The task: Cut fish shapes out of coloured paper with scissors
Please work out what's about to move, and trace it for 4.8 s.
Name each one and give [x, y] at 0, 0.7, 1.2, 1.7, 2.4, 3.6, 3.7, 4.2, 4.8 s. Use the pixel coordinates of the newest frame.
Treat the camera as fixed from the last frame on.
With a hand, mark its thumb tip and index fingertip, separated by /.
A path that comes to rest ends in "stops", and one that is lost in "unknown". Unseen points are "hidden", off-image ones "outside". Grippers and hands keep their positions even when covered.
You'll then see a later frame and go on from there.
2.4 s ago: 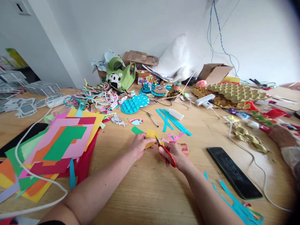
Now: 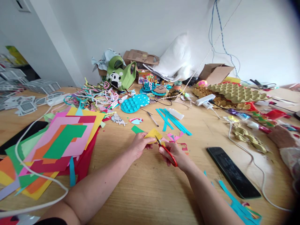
small yellow paper piece: [154, 136] [154, 136] [154, 137] [154, 137] [154, 138] [153, 140] [152, 142] [153, 138] [157, 140]
left hand: [157, 139]/[156, 140] [157, 140]/[157, 141] [158, 140]/[156, 141] [157, 140]/[155, 141] [158, 141]/[156, 142] [155, 133]/[154, 137] [157, 135]/[154, 137] [155, 134]/[151, 134] [157, 137]/[153, 137]
right hand: [155, 151]/[163, 155] [155, 151]/[164, 156] [156, 151]/[163, 156] [156, 151]/[164, 156] [157, 152]/[163, 157] [156, 153]/[164, 158] [155, 155]/[163, 158] [158, 149]/[165, 155] [162, 145]/[164, 159]

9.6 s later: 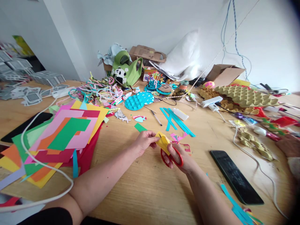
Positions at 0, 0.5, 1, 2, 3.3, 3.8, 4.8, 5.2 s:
right hand: [166, 144]/[165, 157] [169, 144]/[167, 160] [169, 152]/[166, 161] [158, 156]/[163, 159] [161, 147]/[166, 157] stops

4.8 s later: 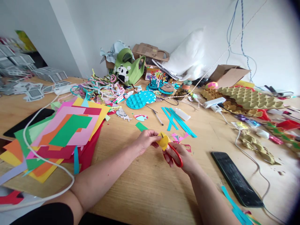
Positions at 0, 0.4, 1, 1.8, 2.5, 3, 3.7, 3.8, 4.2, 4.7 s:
small yellow paper piece: [164, 141] [163, 141] [163, 141] [163, 142] [163, 143] [163, 143] [164, 143] [165, 143] [156, 143] [153, 141]

